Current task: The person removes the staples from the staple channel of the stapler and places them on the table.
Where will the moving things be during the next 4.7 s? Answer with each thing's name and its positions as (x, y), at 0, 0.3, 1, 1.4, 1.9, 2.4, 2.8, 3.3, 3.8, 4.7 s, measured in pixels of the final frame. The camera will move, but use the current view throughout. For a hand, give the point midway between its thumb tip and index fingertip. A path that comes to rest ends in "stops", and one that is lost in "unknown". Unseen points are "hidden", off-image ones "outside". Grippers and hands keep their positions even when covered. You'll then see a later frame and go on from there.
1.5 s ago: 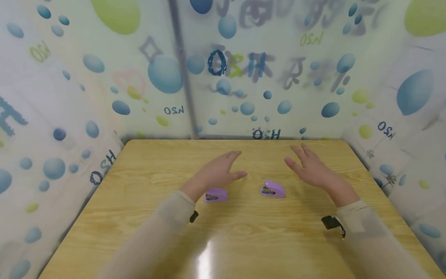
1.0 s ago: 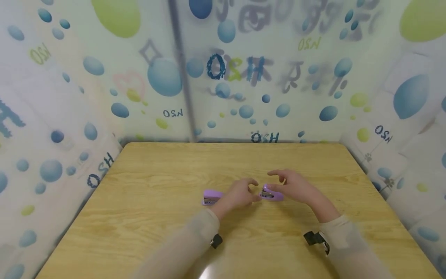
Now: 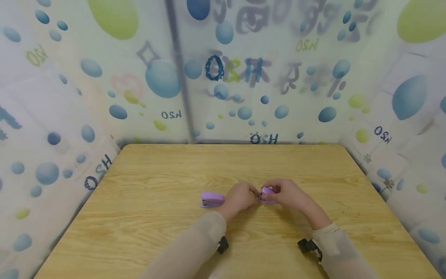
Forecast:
purple stapler: (268, 196) (268, 196) (271, 197) (275, 197) (277, 197) (280, 198) (279, 197) (280, 197) (280, 197) (270, 199)
right hand: (258, 193) (258, 193) (271, 190) (279, 190) (285, 191) (292, 194) (292, 193) (292, 192) (295, 189) (269, 192)

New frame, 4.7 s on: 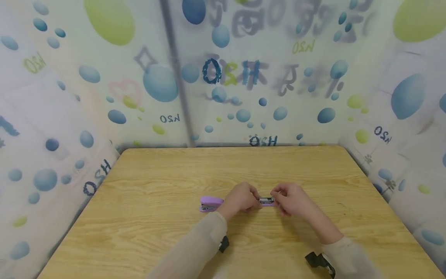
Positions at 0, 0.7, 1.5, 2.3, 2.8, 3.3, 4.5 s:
purple stapler: (269, 201) (267, 202) (266, 202) (266, 202) (272, 202) (279, 200) (280, 200)
silver strip of staples: hidden (264, 199) (264, 200) (264, 198) (268, 189) (291, 176) (308, 201)
right hand: (268, 195) (265, 200) (263, 199) (262, 197) (267, 188) (291, 176) (308, 201)

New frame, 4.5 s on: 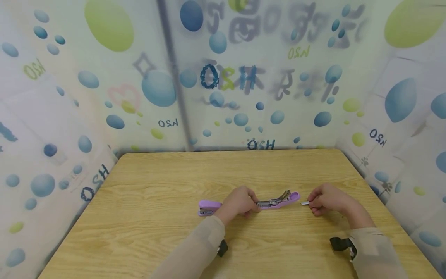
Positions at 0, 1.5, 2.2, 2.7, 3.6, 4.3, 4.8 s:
left hand: (255, 208) (255, 208) (246, 195) (202, 190) (196, 212) stops
right hand: (306, 204) (307, 200) (256, 187) (216, 190) (195, 205) stops

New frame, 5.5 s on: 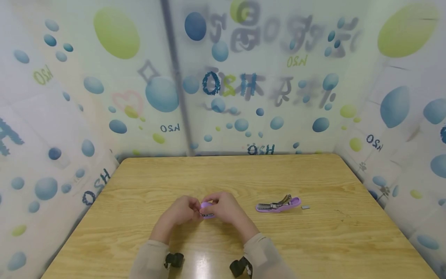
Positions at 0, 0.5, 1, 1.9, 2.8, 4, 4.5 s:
purple stapler: (207, 211) (207, 211) (208, 211) (212, 211) (215, 211) (218, 211) (215, 213)
right hand: (198, 208) (198, 207) (198, 206) (208, 202) (220, 201) (230, 195) (216, 199)

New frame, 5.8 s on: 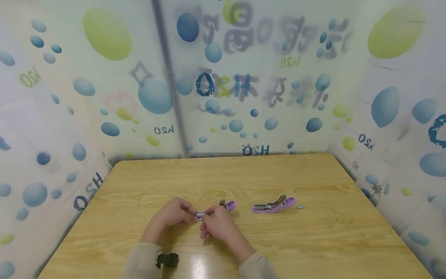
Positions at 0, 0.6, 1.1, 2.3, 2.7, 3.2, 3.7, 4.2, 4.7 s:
purple stapler: (220, 207) (222, 206) (223, 206) (227, 206) (213, 213) stops
silver strip of staples: (201, 214) (199, 214) hidden (190, 204) (214, 184) (234, 191) (237, 207) (237, 212) (237, 212)
right hand: (199, 215) (196, 214) (191, 211) (188, 204) (212, 184) (234, 192) (237, 208) (237, 212) (237, 213)

